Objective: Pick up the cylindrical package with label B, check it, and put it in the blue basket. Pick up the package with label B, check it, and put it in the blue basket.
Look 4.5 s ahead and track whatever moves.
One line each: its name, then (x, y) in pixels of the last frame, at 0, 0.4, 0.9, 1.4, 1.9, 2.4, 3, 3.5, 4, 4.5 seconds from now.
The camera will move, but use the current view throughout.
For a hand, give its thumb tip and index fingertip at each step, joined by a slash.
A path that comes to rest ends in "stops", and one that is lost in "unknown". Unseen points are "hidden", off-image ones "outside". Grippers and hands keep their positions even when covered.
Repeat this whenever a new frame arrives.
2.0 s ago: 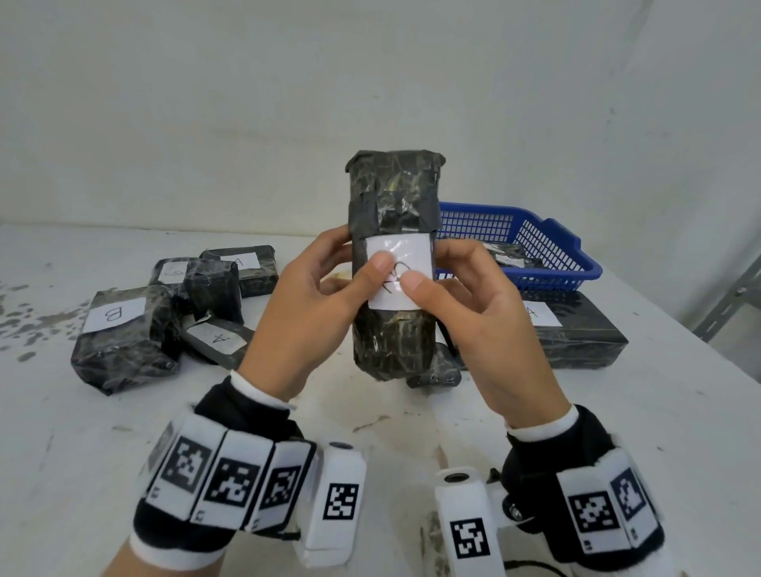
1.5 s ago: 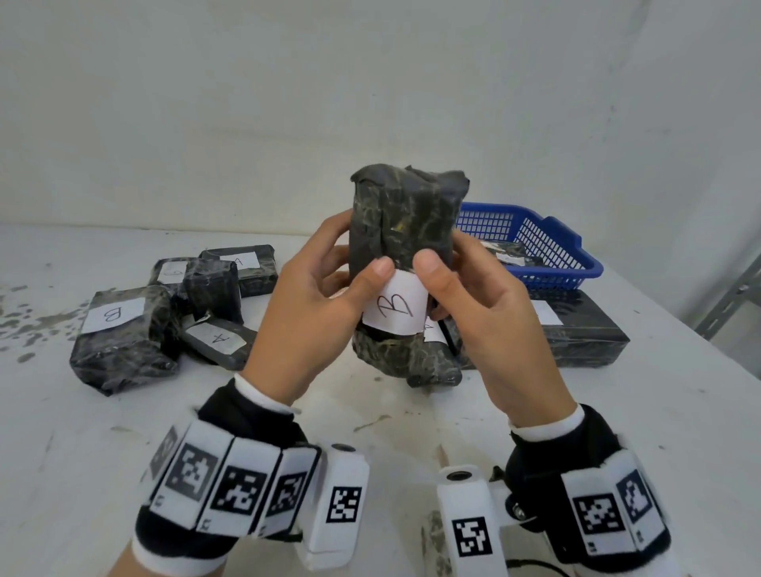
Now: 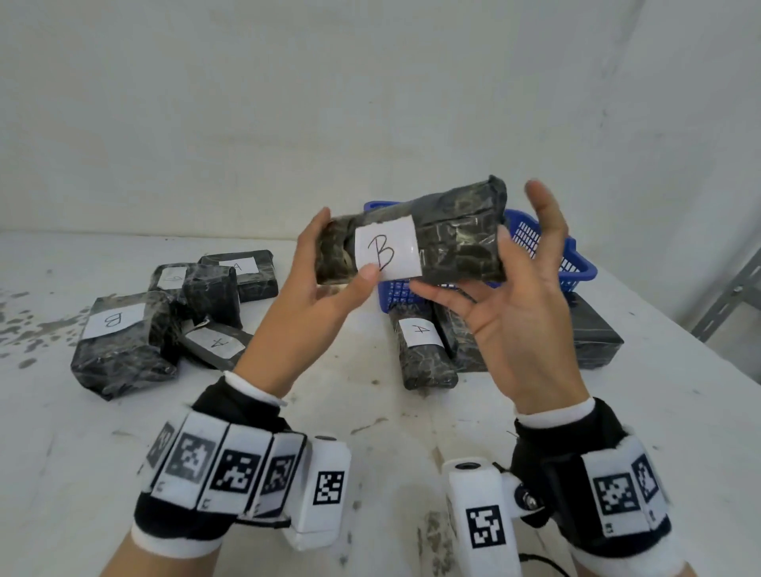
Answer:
cylindrical black package labeled B: (410, 238) (408, 244) (404, 254) (410, 198) (468, 143) (424, 213) (416, 227) (410, 223) stops
small black package with red B label: (212, 294) (212, 294) (212, 294) (212, 294) (212, 294) (212, 294) (212, 294) (212, 294) (243, 272) (283, 244)
left hand: (382, 254)/(337, 198) (363, 246)/(313, 214) (348, 239)/(320, 209) (337, 206)/(313, 190) (370, 200)/(347, 195) (380, 233)/(369, 237) (380, 233)/(373, 241) (350, 220)/(344, 230) (244, 288)/(190, 264) (255, 214)/(251, 237)
right hand: (497, 232)/(518, 187) (451, 251)/(479, 202) (428, 270)/(473, 209) (451, 229)/(466, 182) (480, 173)/(490, 168) (455, 230)/(464, 235) (463, 254)/(463, 254) (449, 204)/(450, 209) (400, 244)/(391, 242) (375, 273)/(370, 212)

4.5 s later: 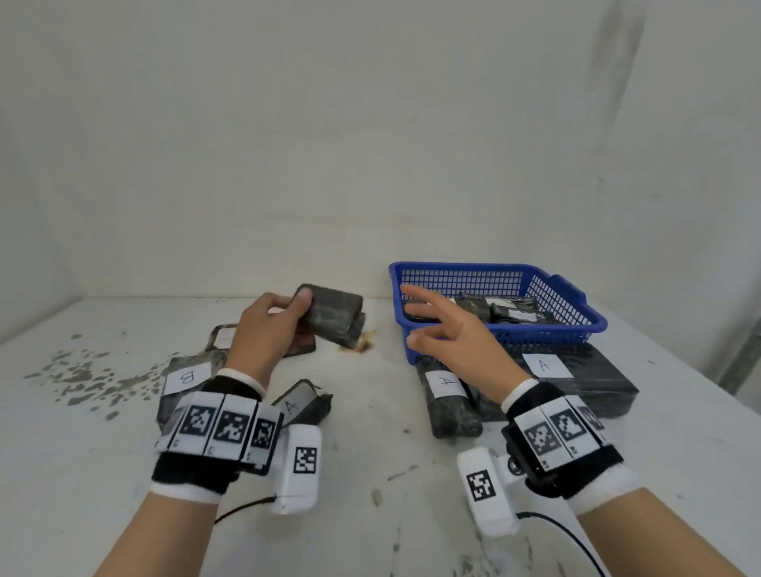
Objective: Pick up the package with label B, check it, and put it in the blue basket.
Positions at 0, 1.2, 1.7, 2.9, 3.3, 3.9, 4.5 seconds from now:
small black package with red B label: (328, 312) (427, 328) (430, 327) (424, 327) (428, 324) (430, 335) (432, 317)
left hand: (307, 289)/(302, 306) (411, 328)/(409, 309) (423, 343)/(409, 304) (412, 315)/(407, 318) (411, 329)/(406, 295) (410, 317)/(411, 300) (422, 332)/(406, 288)
right hand: (405, 335)/(400, 285) (448, 339)/(455, 298) (444, 342)/(451, 303) (453, 317)/(448, 310) (446, 332)/(452, 294) (463, 323)/(453, 311) (450, 331)/(455, 290)

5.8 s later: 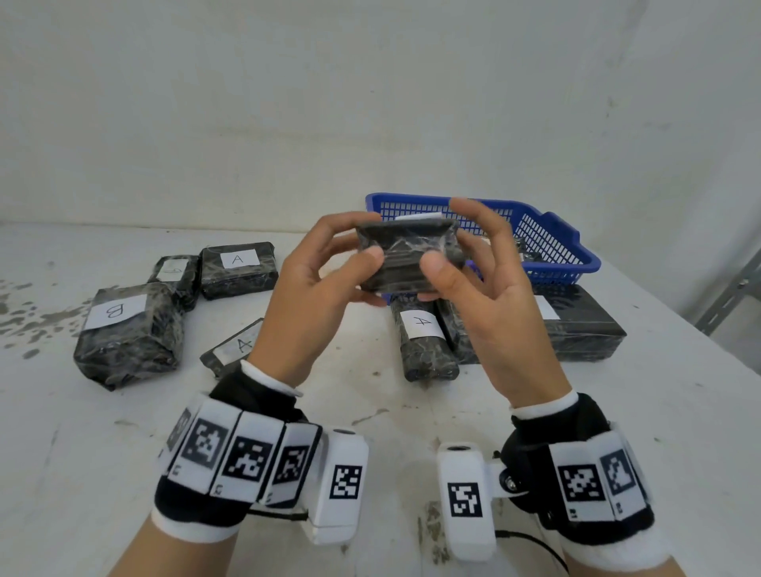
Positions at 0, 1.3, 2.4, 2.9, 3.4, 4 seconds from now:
small black package with red B label: (409, 253) (407, 253) (411, 273) (407, 256) (403, 274) (405, 255)
left hand: (378, 250)/(384, 218) (388, 249)/(380, 225) (401, 242)/(393, 240) (399, 260)/(384, 224) (393, 251)/(391, 242) (383, 248)/(378, 223)
right hand: (425, 256)/(443, 210) (429, 261)/(439, 221) (433, 260)/(433, 243) (429, 265)/(437, 221) (433, 266)/(426, 248) (429, 263)/(443, 220)

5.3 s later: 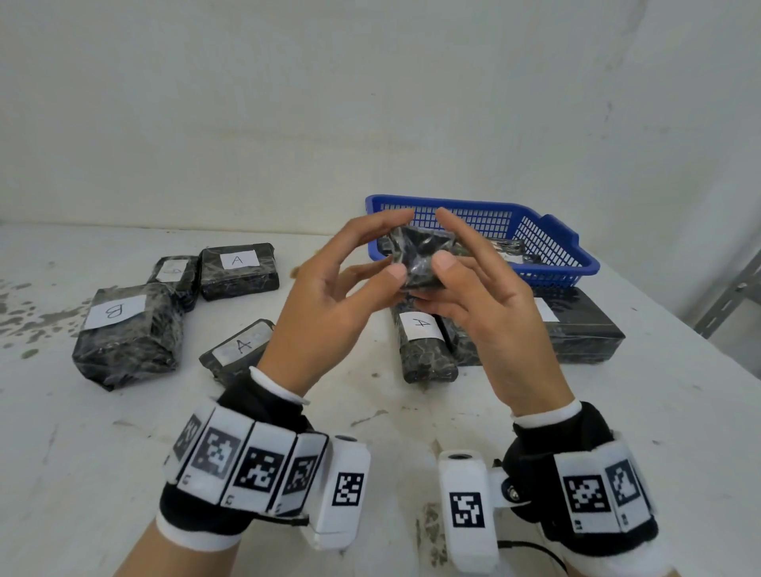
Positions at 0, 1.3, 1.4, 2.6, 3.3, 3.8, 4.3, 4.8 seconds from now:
small black package with red B label: (417, 256) (421, 270) (418, 274) (410, 272) (415, 273) (409, 273) (411, 298) (403, 265)
left hand: (406, 270)/(411, 216) (407, 273)/(404, 230) (415, 270)/(405, 235) (400, 267)/(399, 233) (387, 251)/(385, 244) (404, 274)/(394, 214) (406, 264)/(402, 252) (384, 260)/(392, 233)
right hand: (432, 257)/(436, 213) (423, 276)/(456, 198) (425, 276)/(440, 205) (423, 274)/(421, 243) (422, 279)/(420, 249) (420, 282)/(434, 218) (424, 280)/(418, 248) (421, 271)/(428, 219)

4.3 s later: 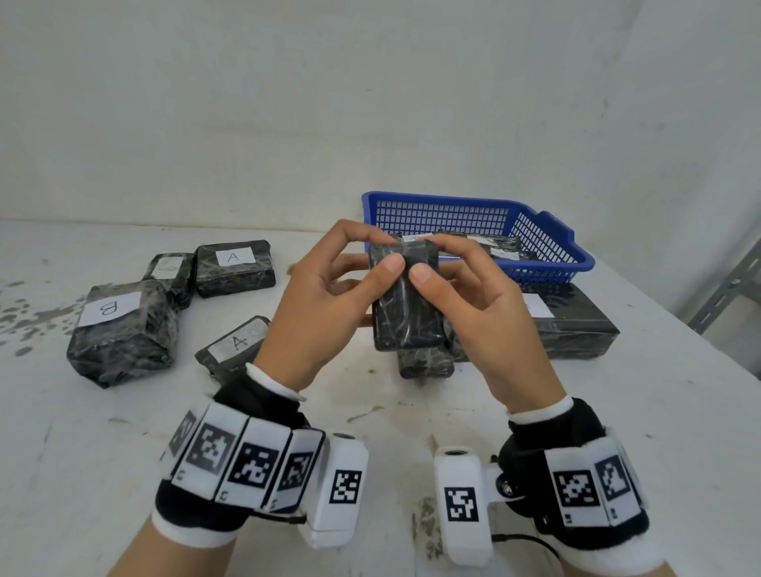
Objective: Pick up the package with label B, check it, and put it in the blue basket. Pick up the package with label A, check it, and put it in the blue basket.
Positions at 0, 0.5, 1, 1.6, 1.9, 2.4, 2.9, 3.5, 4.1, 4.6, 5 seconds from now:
small black package with red B label: (407, 294) (398, 260) (403, 275) (406, 277) (398, 271) (451, 194) (403, 240) (392, 247) (399, 247) stops
small flat black package labeled A: (234, 346) (234, 346) (234, 346) (234, 346) (234, 346) (234, 346) (234, 346) (234, 346) (234, 346) (250, 348) (263, 349)
left hand: (402, 260)/(398, 247) (379, 256)/(388, 229) (400, 268)/(399, 246) (390, 266)/(386, 218) (383, 256)/(359, 241) (365, 195)/(348, 192) (376, 241)/(366, 230) (378, 240)/(369, 230) (378, 237)/(369, 229) (371, 241)/(360, 235) (294, 337)/(270, 316)
right hand: (420, 275)/(414, 244) (417, 266)/(424, 214) (416, 280)/(421, 257) (415, 282)/(429, 220) (418, 276)/(433, 232) (456, 187)/(475, 172) (398, 227)/(407, 233) (398, 256)/(410, 253) (418, 256)/(416, 261) (401, 244)/(401, 255) (436, 227)/(434, 232)

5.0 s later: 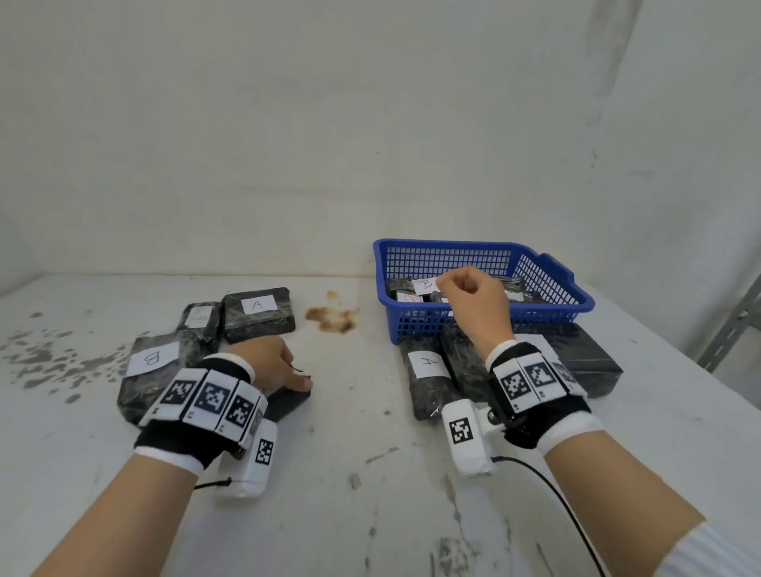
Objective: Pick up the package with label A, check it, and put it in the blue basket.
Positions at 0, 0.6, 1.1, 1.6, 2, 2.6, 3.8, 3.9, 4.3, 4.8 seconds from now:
small flat black package labeled A: (287, 396) (362, 327) (385, 302) (379, 318) (375, 319) (383, 326) (384, 316) (384, 317) (381, 323) (382, 332)
left hand: (314, 382)/(291, 362) (388, 348)/(381, 300) (365, 305)/(363, 279) (375, 315)/(368, 291) (364, 301)/(364, 293) (364, 308)/(367, 287) (372, 301)/(364, 275) (370, 299)/(364, 276) (367, 302)/(370, 278) (374, 307)/(370, 288)
right hand: (442, 277)/(439, 282) (381, 319)/(374, 289) (407, 310)/(403, 276) (394, 317)/(398, 287) (399, 303)/(394, 291) (402, 311)/(393, 292) (409, 303)/(406, 274) (408, 305)/(405, 279) (397, 315)/(398, 289) (400, 311)/(399, 299)

